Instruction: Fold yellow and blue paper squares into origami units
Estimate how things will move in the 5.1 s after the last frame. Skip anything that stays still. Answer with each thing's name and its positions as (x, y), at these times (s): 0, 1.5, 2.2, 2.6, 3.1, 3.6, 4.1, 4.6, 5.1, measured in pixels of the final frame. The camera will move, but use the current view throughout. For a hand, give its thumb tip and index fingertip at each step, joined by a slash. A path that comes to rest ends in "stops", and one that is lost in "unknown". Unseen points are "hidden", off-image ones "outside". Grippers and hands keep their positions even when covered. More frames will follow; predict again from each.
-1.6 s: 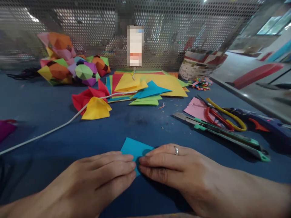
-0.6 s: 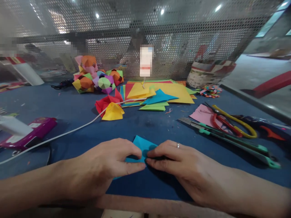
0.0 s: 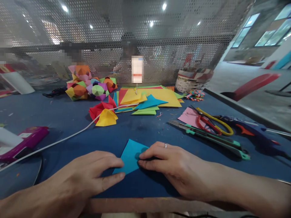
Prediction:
blue paper square: (132, 156) (150, 152) (135, 125) (137, 117) (138, 116) (131, 143) (138, 147) (140, 145) (142, 143)
left hand: (108, 179)/(126, 171) (141, 143)/(139, 138) (137, 123)/(136, 125) (131, 125)/(128, 129) (127, 127)/(123, 129) (133, 131)/(131, 128) (127, 155)/(147, 164) (126, 154)/(142, 164) (127, 153)/(144, 163)
right hand: (158, 172)/(138, 168) (131, 142)/(132, 139) (147, 119)/(148, 121) (149, 116)/(152, 118) (148, 115)/(149, 115) (144, 135)/(145, 135) (145, 144)/(147, 132) (148, 145)/(151, 132) (153, 131)/(154, 127)

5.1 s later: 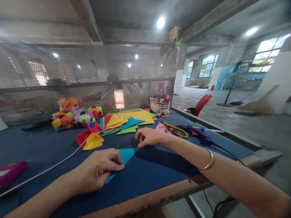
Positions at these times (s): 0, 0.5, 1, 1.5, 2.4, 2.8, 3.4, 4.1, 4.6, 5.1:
blue paper square: (125, 156) (125, 155) (120, 158) (119, 159) (119, 161) (117, 161) (118, 163) (114, 154) stops
left hand: (113, 165)/(127, 171) (112, 166)/(132, 164) (99, 175)/(123, 175) (90, 184)/(119, 180) (94, 176)/(122, 182) (85, 182)/(109, 188) (119, 138)/(120, 140) (118, 142)/(121, 143) stops
right hand: (134, 145)/(135, 142) (129, 157)/(131, 153) (129, 157)/(131, 153) (128, 158)/(131, 153) (129, 157)/(132, 153) (129, 157)/(131, 152) (126, 154)/(126, 150) (128, 144)/(124, 145) stops

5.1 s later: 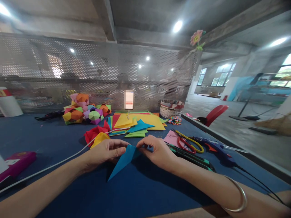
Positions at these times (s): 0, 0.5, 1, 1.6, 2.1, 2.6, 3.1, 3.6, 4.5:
blue paper square: (124, 160) (125, 160) (123, 161) (123, 164) (125, 162) (127, 164) (122, 161) (124, 161) (128, 171)
right hand: (139, 149)/(135, 149) (140, 149)/(136, 149) (139, 150)/(135, 150) (139, 150)/(135, 151) (137, 154)/(132, 149) (137, 156)/(133, 153) (132, 170)/(127, 162) (141, 160)/(136, 165) (148, 178)/(147, 180)

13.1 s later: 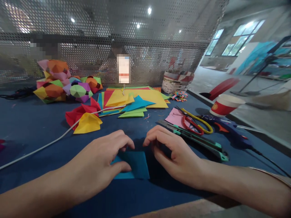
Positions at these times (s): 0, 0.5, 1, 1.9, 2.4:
blue paper square: (133, 165) (142, 172) (139, 168) (140, 167) (140, 173)
left hand: (124, 161)/(132, 152) (125, 155)/(138, 158) (122, 156)/(138, 151) (130, 165)/(138, 151) (125, 165)/(139, 156)
right hand: (156, 149)/(146, 149) (152, 164)/(138, 154) (154, 162)/(135, 153) (152, 162)/(143, 158) (147, 167)/(142, 161)

